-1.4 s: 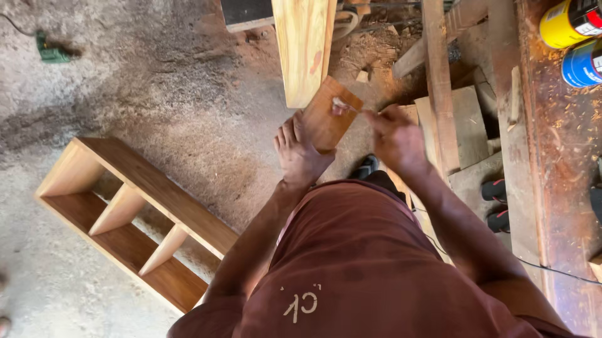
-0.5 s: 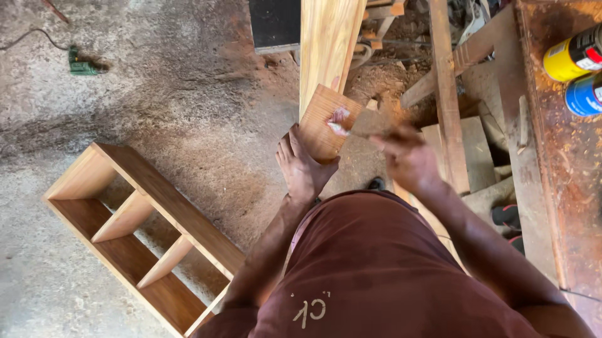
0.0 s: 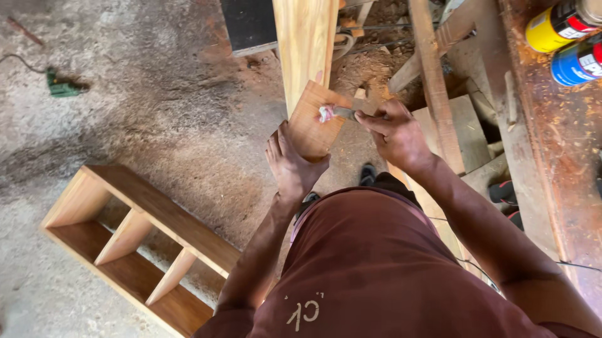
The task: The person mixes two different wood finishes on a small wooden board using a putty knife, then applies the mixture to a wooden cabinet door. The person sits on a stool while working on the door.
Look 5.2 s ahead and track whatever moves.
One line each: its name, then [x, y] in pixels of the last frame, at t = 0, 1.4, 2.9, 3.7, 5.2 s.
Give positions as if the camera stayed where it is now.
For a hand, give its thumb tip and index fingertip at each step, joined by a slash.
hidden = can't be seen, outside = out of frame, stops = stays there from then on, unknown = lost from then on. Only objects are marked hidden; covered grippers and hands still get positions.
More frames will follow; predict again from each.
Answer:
small wooden mixing board: [317, 120] outside [232, 110] [101, 69] outside
narrow putty knife: [352, 115] [346, 11] [249, 94] [116, 44] outside
left hand: [327, 154]/[284, 120] [370, 11]/outside [262, 131]/[208, 130] [132, 83]/[77, 90] outside
right hand: [371, 123]/[358, 115] [352, 10]/[350, 13] [267, 92]/[254, 89] [126, 34]/[118, 37] outside

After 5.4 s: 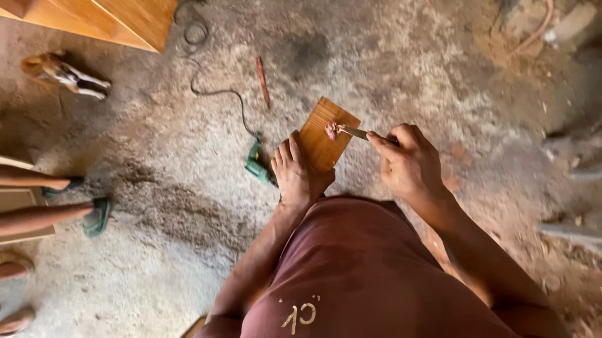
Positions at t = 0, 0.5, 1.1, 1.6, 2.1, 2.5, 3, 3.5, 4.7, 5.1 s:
small wooden mixing board: [326, 134] outside outside outside outside outside outside outside outside outside
narrow putty knife: [364, 135] outside outside outside outside outside outside outside outside outside
left hand: [328, 169]/[294, 130] [274, 5]/outside outside outside outside outside outside outside outside outside
right hand: [388, 151]/[371, 135] outside outside outside outside outside outside outside outside outside

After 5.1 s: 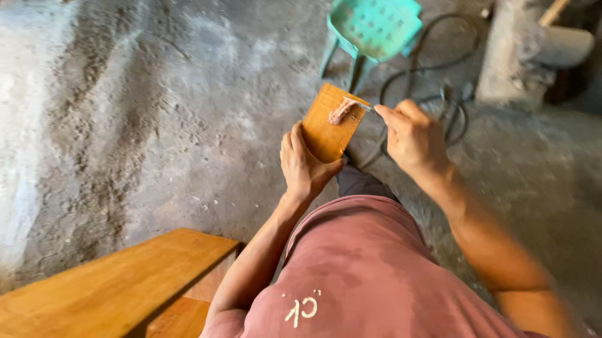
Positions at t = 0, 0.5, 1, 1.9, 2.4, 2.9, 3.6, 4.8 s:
small wooden mixing board: [333, 122] outside outside outside outside outside outside outside
narrow putty knife: [369, 107] outside outside outside outside outside outside outside
left hand: [340, 159]/[300, 122] outside outside outside outside outside outside outside
right hand: [388, 118]/[375, 106] outside outside outside outside outside outside outside

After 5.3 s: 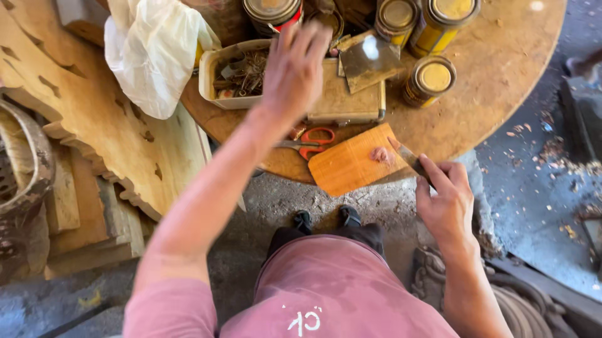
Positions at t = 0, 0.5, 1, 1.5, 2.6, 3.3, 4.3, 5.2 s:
narrow putty knife: [413, 161] [404, 145] [406, 137] [402, 127] [407, 50] [393, 59] [366, 63] [364, 63]
small tin of wood finish: [325, 28] [325, 28] [331, 26] [332, 87] [328, 85] [325, 91] [330, 88] [330, 88]
round lid of small tin: [326, 23] [326, 23] [329, 18] [330, 81] [325, 82] [320, 87] [315, 45] [316, 45]
right hand: [420, 180]/[424, 157] [415, 163]/[415, 141] [419, 155]/[418, 131] [415, 144]/[415, 120] [392, 48]/[396, 48] [374, 58]/[370, 66] [394, 55]/[378, 43] [399, 62]/[387, 52]

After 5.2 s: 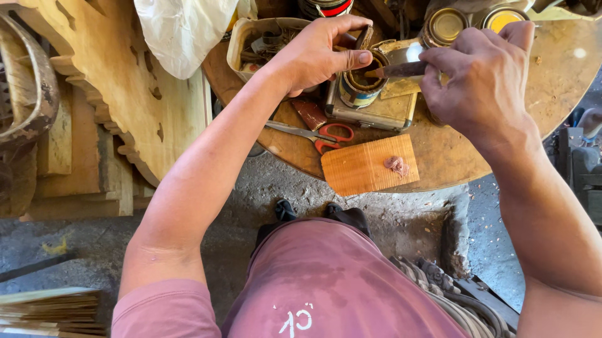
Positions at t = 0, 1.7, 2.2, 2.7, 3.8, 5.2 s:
narrow putty knife: [404, 69] [419, 172] [417, 173] [417, 170] [416, 172] [422, 175]
small tin of wood finish: [361, 83] [361, 83] [367, 79] [398, 10] [366, 24] [366, 24]
round lid of small tin: [364, 39] hidden [368, 65] hidden [364, 8] hidden
shiny square metal scraper: [402, 61] [402, 61] [402, 61] [402, 61] [419, 72] [407, 58]
stained flat metal scraper: [385, 48] [385, 48] [385, 48] hidden [405, 32] [378, 102]
right hand: [440, 78]/[430, 64] [436, 190]/[427, 172] [434, 189]/[425, 172] [434, 186]/[425, 171] [434, 185]/[426, 170] [438, 187]/[430, 172]

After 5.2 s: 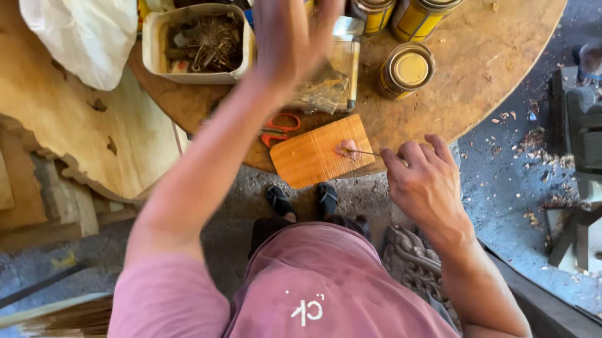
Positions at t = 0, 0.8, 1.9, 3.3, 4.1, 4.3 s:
small wooden mixing board: [323, 151] [235, 211] outside outside outside outside
narrow putty knife: [375, 154] [268, 203] outside hidden outside outside
right hand: [393, 165]/[383, 150] [306, 209]/[272, 204] outside outside outside outside

